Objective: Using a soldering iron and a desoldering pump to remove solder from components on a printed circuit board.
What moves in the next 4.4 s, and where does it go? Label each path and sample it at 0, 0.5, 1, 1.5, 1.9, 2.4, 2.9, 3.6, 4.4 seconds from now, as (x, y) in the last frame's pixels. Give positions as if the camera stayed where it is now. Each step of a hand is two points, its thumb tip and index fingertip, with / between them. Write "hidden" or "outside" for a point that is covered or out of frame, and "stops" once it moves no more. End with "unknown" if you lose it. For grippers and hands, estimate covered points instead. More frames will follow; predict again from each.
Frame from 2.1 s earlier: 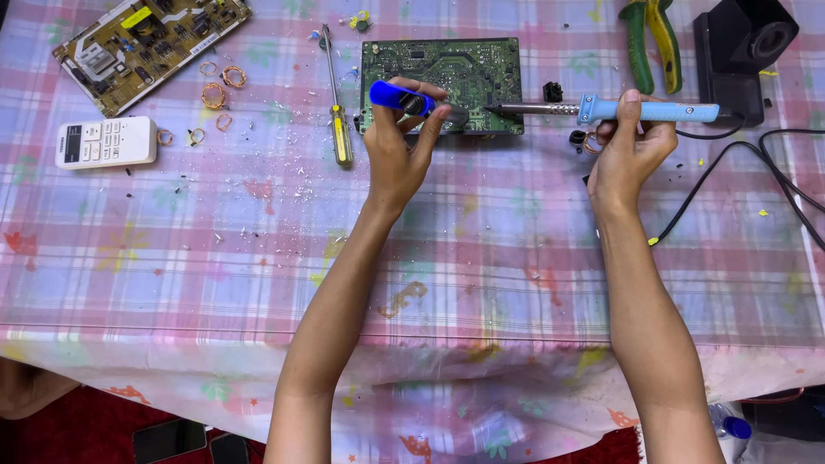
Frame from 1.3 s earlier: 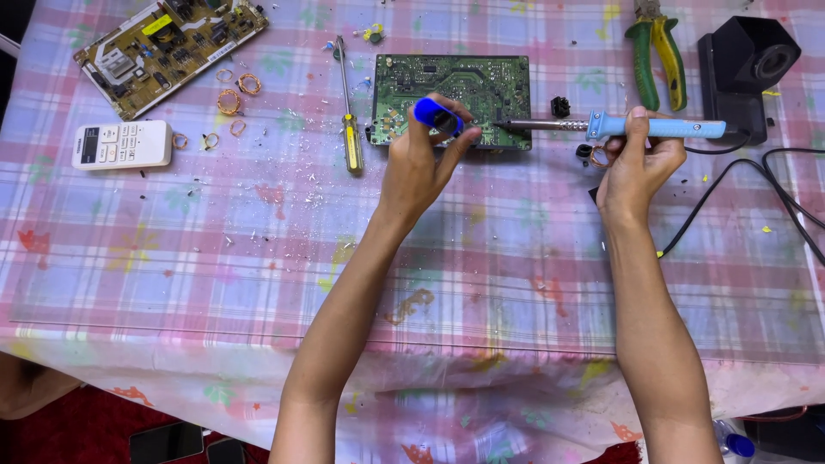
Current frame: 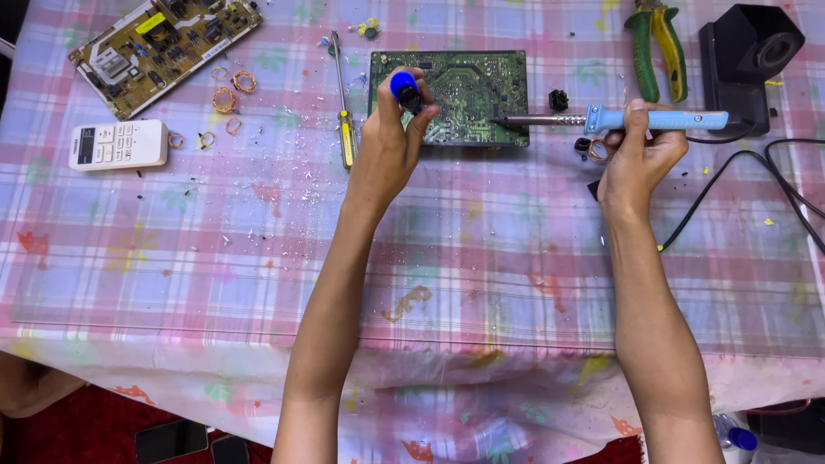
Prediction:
blue desoldering pump: (407, 93) (404, 104) (424, 107) (423, 107) (421, 105) (426, 113) (423, 109) (420, 105) (415, 103)
left hand: (433, 109)/(416, 78) (438, 114)/(416, 89) (451, 124)/(438, 98) (455, 119)/(434, 95) (450, 117)/(427, 94) (456, 125)/(437, 103) (455, 123)/(432, 99) (450, 115)/(427, 93) (440, 106)/(416, 87)

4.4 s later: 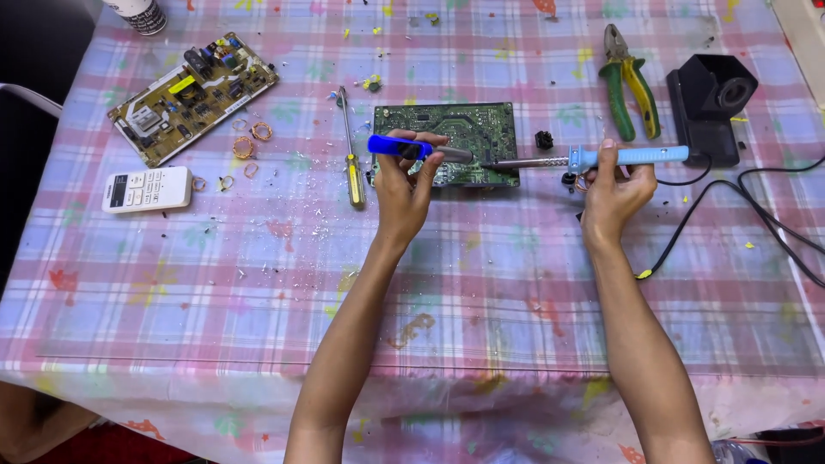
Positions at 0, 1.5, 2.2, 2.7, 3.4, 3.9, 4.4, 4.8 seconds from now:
light blue soldering iron: (588, 159) (584, 164) (585, 164) (585, 164) (574, 162) (558, 130) (551, 128) (529, 116)
right hand: (608, 141)/(608, 152) (613, 148)/(613, 158) (612, 147)/(615, 159) (613, 146)/(614, 158) (586, 145)/(592, 156) (553, 110)/(566, 124) (539, 111)/(552, 121) (515, 101)/(524, 107)

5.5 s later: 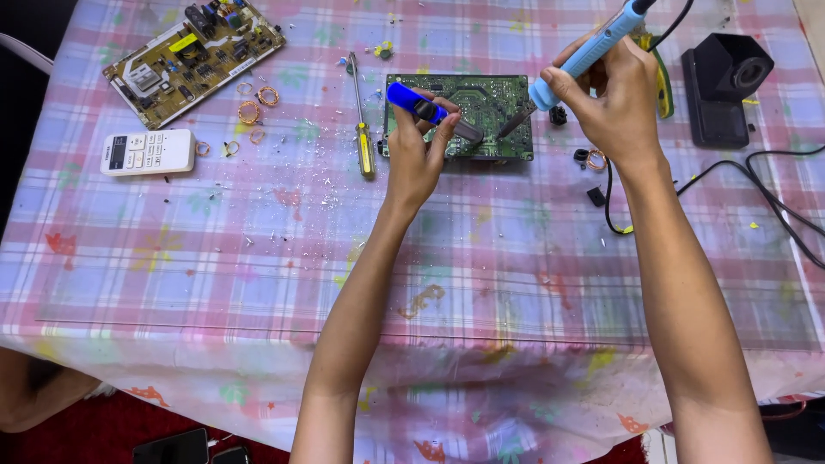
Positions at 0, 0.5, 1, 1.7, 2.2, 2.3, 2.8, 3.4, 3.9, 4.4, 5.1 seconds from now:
light blue soldering iron: (561, 80) (603, 133) (600, 138) (600, 135) (584, 147) (583, 151) (589, 152) (597, 156) (584, 171) (586, 166) (596, 157)
right hand: (547, 66)/(561, 68) (625, 117)/(631, 126) (625, 124)/(626, 136) (625, 120)/(626, 132) (585, 144)/(593, 142) (587, 151)/(595, 146) (589, 156)/(597, 152) (600, 156)/(608, 151) (584, 170)/(594, 162) (595, 158)/(598, 163) (608, 146)/(613, 158)

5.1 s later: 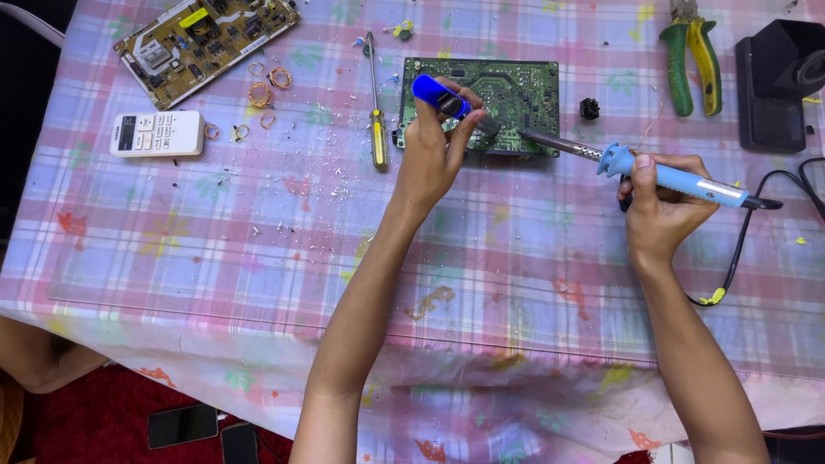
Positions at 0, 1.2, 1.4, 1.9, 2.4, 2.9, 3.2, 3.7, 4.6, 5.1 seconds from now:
light blue soldering iron: (629, 164) (617, 175) (612, 170) (601, 118) (578, 98) (568, 97) (569, 97) (570, 91) (556, 94) (576, 73)
right hand: (645, 153)/(648, 166) (628, 167)/(631, 171) (619, 161)/(623, 170) (590, 95)/(606, 116) (569, 82)/(578, 93) (553, 92)/(563, 98) (552, 94)/(563, 96) (553, 81)/(566, 91) (529, 97)/(549, 101) (557, 67)/(571, 76)

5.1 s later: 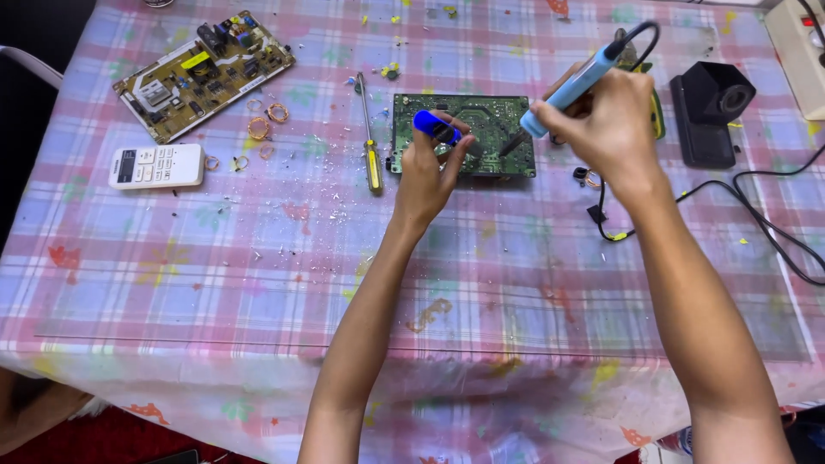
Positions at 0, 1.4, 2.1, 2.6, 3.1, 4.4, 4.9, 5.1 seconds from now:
light blue soldering iron: (552, 107) (606, 159) (606, 163) (607, 162) (606, 166) (606, 164) (601, 167) (599, 170)
right hand: (536, 103)/(548, 110) (617, 145)/(625, 158) (620, 148)/(623, 160) (622, 148)/(626, 162) (620, 151)/(626, 164) (623, 156)/(627, 165) (619, 154)/(623, 166) (618, 157)/(619, 168)

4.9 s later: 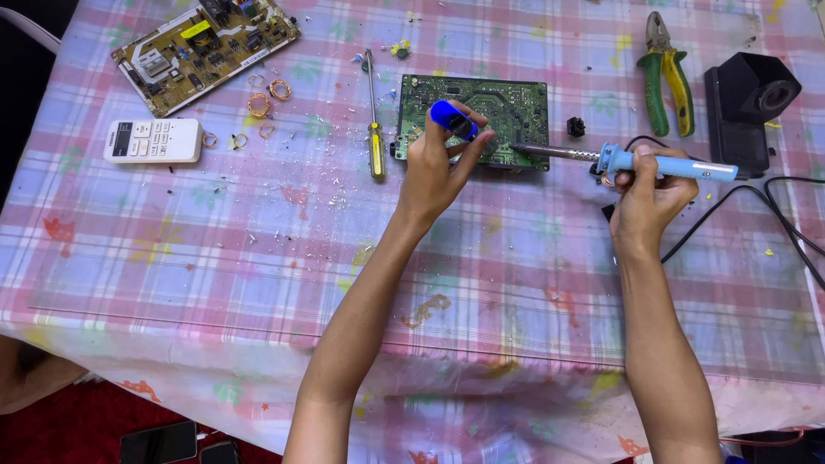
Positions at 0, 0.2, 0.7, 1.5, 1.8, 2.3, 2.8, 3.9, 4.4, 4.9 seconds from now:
light blue soldering iron: (620, 161) (617, 165) (616, 164) (625, 165) (626, 165) (638, 164) (626, 166) (630, 146) stops
blue desoldering pump: (462, 125) (463, 125) (456, 122) (455, 128) (461, 132) (497, 133) (439, 127) stops
left hand: (488, 139)/(468, 116) (489, 140)/(471, 117) (486, 136)/(466, 113) (488, 137)/(465, 115) (491, 139)/(473, 118) (520, 147)/(505, 126) (464, 122)/(445, 114) (463, 121)/(446, 107) stops
right hand: (641, 148)/(644, 161) (639, 152)/(640, 163) (639, 148)/(638, 162) (644, 154)/(642, 167) (648, 154)/(649, 165) (661, 153)/(660, 166) (643, 150)/(641, 162) (647, 134)/(650, 145) (649, 133)/(650, 149) (648, 134)/(647, 143)

